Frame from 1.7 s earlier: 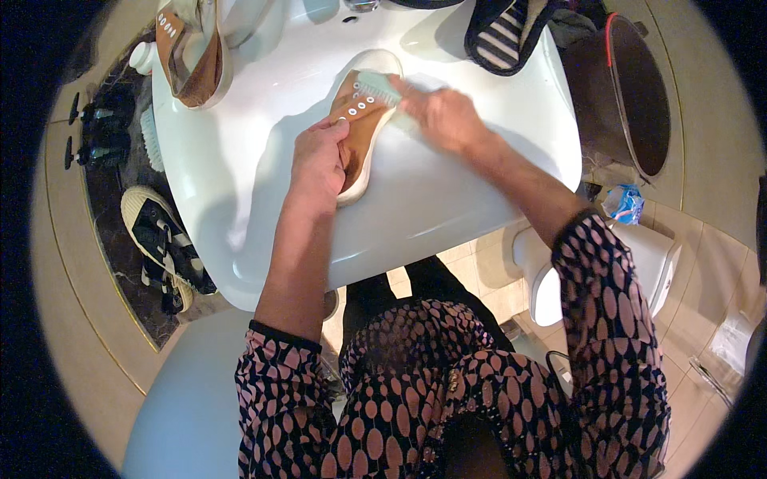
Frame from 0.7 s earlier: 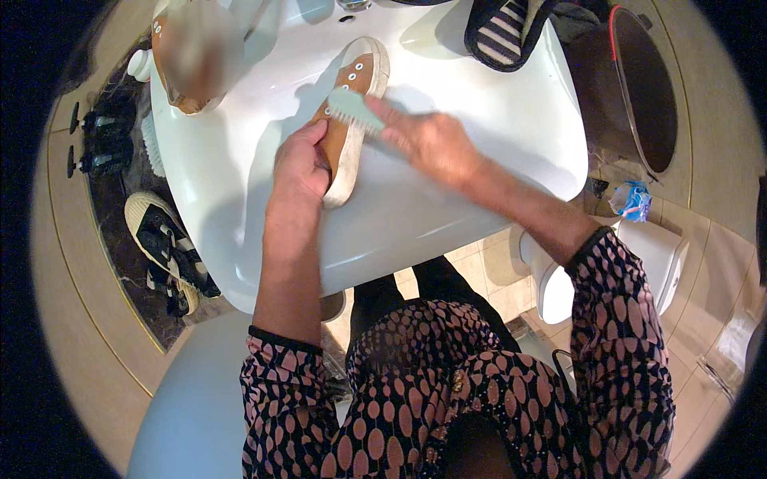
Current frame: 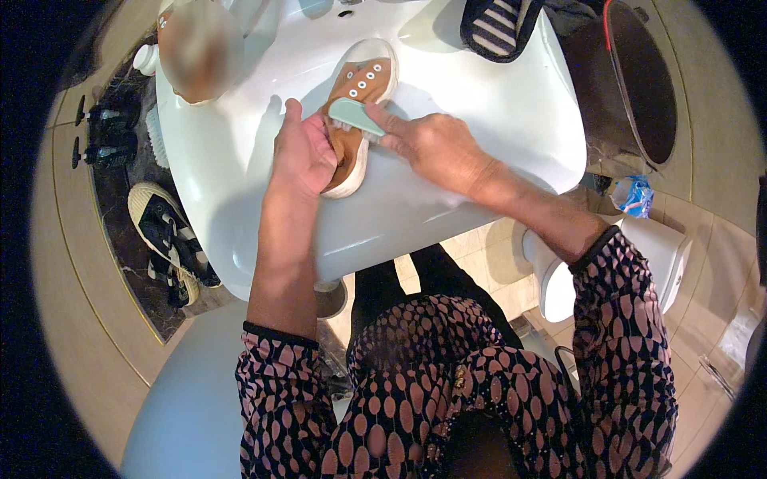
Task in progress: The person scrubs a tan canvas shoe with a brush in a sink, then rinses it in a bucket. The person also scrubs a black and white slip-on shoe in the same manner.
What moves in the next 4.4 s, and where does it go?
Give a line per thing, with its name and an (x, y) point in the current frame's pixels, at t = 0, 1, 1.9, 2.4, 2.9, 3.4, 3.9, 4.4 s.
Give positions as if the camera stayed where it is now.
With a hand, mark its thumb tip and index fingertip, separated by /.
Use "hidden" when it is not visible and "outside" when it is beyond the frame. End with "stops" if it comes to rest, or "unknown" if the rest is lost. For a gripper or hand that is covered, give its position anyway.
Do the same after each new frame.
tan canvas shoe: (356, 126) (350, 127) (354, 139) (363, 162) (314, 164) (327, 158) (312, 158) (324, 158)
pale green scrub brush: (369, 121) (411, 74) (371, 74) (408, 134) (404, 89) (339, 101) (322, 98) (314, 110)
left hand: (294, 103)/(343, 102) (342, 138)/(331, 135) (339, 167)/(346, 162) (350, 171)/(319, 146) (315, 163)/(297, 114) (324, 164)/(315, 127) (304, 154)/(295, 124) (308, 154)/(309, 122)
right hand: (389, 139)/(377, 105) (419, 86)/(418, 67) (374, 93)/(379, 70) (409, 170)/(414, 140) (419, 109)/(410, 80) (356, 115)/(349, 90) (335, 111)/(329, 91) (342, 117)/(331, 91)

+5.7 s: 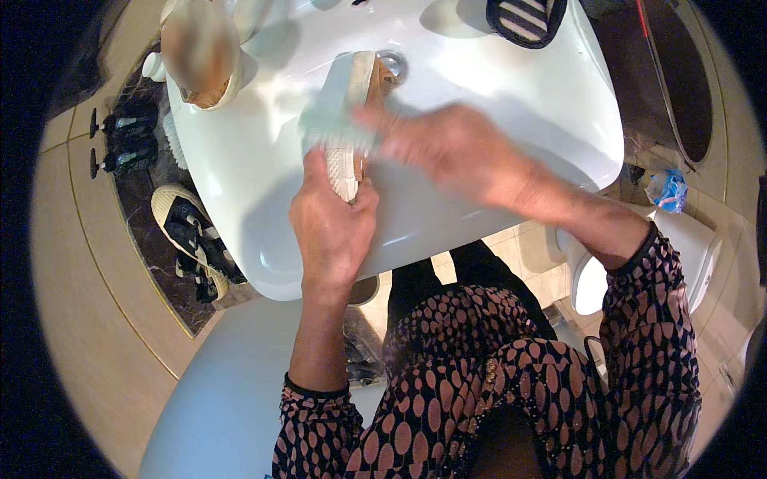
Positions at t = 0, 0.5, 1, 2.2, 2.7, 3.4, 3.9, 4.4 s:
tan canvas shoe: (356, 132) (377, 127) (370, 128) (368, 116) (375, 125) (379, 127) (345, 143) (358, 136)
pale green scrub brush: (354, 132) (400, 76) (388, 59) (340, 150) (403, 66) (400, 68) (411, 89) (361, 169)
left hand: (364, 181)/(333, 145) (378, 179)/(344, 137) (375, 176)/(340, 135) (364, 181)/(333, 148) (369, 173)/(338, 136) (376, 178)/(341, 136) (323, 180)/(304, 166) (359, 217)/(334, 175)
right hand: (394, 153)/(363, 117) (411, 87)/(403, 57) (401, 79)/(393, 54) (378, 154)/(352, 122) (418, 74)/(411, 50) (414, 79)/(405, 52) (422, 98)/(415, 84) (396, 173)/(368, 142)

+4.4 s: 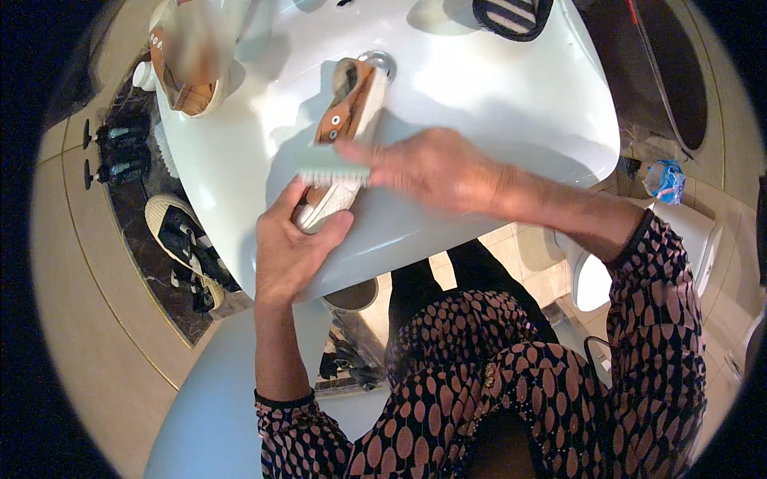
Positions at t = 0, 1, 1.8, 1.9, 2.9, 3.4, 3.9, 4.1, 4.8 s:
tan canvas shoe: (344, 134) (318, 150) (336, 149) (339, 146) (337, 150) (344, 142) (342, 153) (344, 148) (339, 144)
pale green scrub brush: (348, 166) (334, 131) (346, 104) (352, 74) (358, 117) (357, 61) (347, 116) (368, 66) (366, 83)
left hand: (346, 216)/(321, 174) (297, 186)/(294, 165) (318, 177)/(309, 153) (323, 179)/(310, 152) (329, 182)/(309, 155) (330, 174)/(315, 147) (334, 180)/(312, 154) (339, 176)/(320, 148) (330, 177)/(314, 150)
right hand: (382, 170)/(354, 139) (370, 127)/(352, 98) (364, 110)/(352, 86) (363, 89)/(354, 66) (375, 118)/(364, 100) (367, 82)/(358, 60) (368, 107)/(357, 84) (379, 80)/(372, 59) (383, 92)/(376, 71)

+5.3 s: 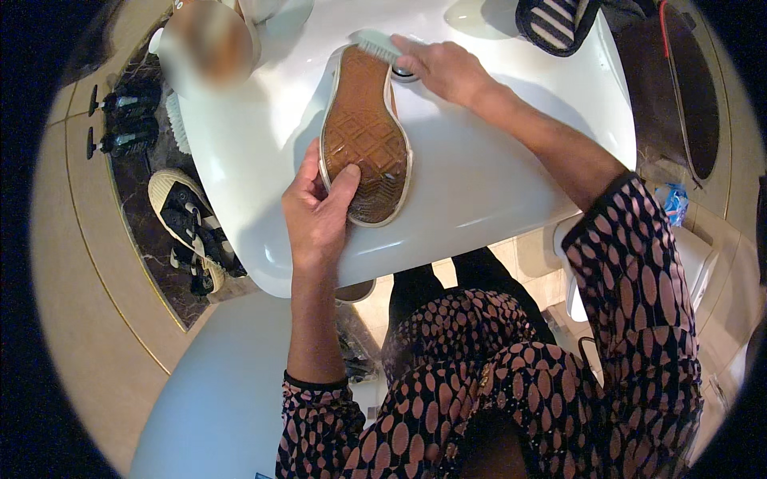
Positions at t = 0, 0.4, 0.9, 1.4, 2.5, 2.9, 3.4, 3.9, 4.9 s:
tan canvas shoe: (366, 137) (364, 143) (362, 142) (367, 133) (415, 96) (377, 123) (372, 150) (373, 147) (372, 142)
pale green scrub brush: (388, 50) (371, 65) (343, 95) (405, 64) (479, 69) (424, 82) (375, 101) (389, 117) (399, 141)
left hand: (352, 165)/(334, 136) (351, 167)/(336, 137) (351, 172)/(333, 143) (351, 163)/(335, 135) (360, 99)/(382, 47) (352, 185)/(320, 129) (362, 205)/(316, 162) (368, 201)/(322, 157) (364, 198)/(317, 157)
right hand: (385, 81)/(382, 60) (385, 89)/(372, 64) (361, 101)/(342, 80) (410, 90)/(402, 66) (492, 104)/(476, 59) (446, 105)/(432, 69) (398, 123)/(381, 101) (407, 120)/(393, 96) (426, 134)/(408, 105)

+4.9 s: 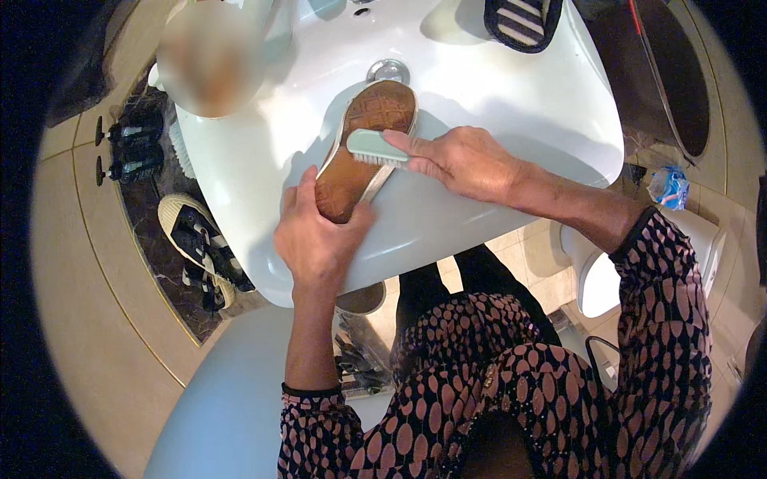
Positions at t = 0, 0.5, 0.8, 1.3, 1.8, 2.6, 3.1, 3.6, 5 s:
tan canvas shoe: (363, 153) (373, 134) (360, 146) (367, 144) (366, 139) (364, 146) (367, 142) (330, 140) (375, 132)
pale green scrub brush: (389, 150) (421, 73) (402, 104) (392, 73) (351, 149) (379, 120) (423, 67) (374, 72) (422, 96)
left hand: (358, 207)/(312, 170) (355, 190)/(315, 160) (347, 197)/(308, 169) (361, 197)/(320, 161) (365, 201)/(322, 166) (362, 195)/(316, 165) (357, 201)/(312, 159) (290, 159)/(332, 163) (353, 117)/(349, 119)
right hand: (415, 142)/(397, 114) (431, 83)/(424, 61) (422, 109)/(410, 87) (398, 90)/(388, 66) (386, 138)/(372, 113) (396, 127)/(382, 99) (431, 78)/(424, 55) (382, 98)/(372, 73) (447, 125)/(438, 88)

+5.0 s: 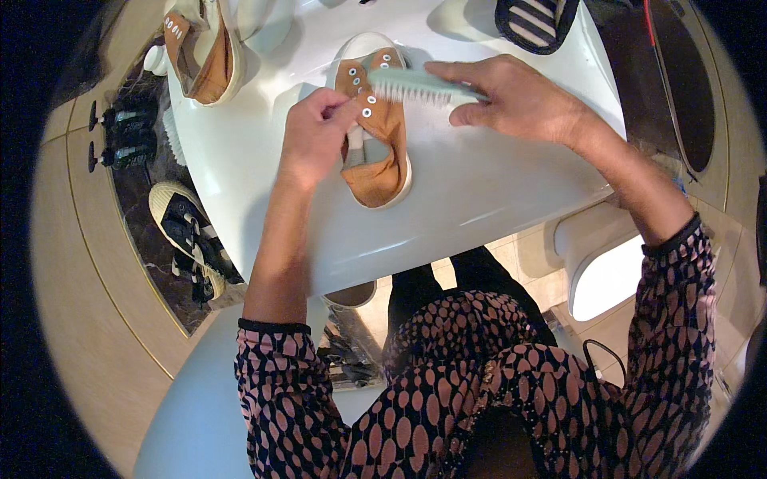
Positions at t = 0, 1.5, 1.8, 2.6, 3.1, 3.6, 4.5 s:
tan canvas shoe: (374, 125) (386, 126) (401, 117) (375, 111) (368, 107) (342, 134) (361, 131)
pale green scrub brush: (425, 89) (417, 69) (399, 48) (391, 107) hidden hidden hidden
left hand: (352, 109)/(348, 110) (350, 82)/(351, 79) (306, 80)/(323, 85) (300, 69)/(315, 76) (280, 115)/(316, 112) (255, 132)/(302, 95) (275, 120)/(327, 87)
right hand: (450, 119)/(442, 81) (413, 102)/(410, 94) (422, 79)/(417, 63) (427, 110)/(403, 95) (384, 113)/(372, 102) (372, 137)/(363, 140) (354, 101)/(341, 98)

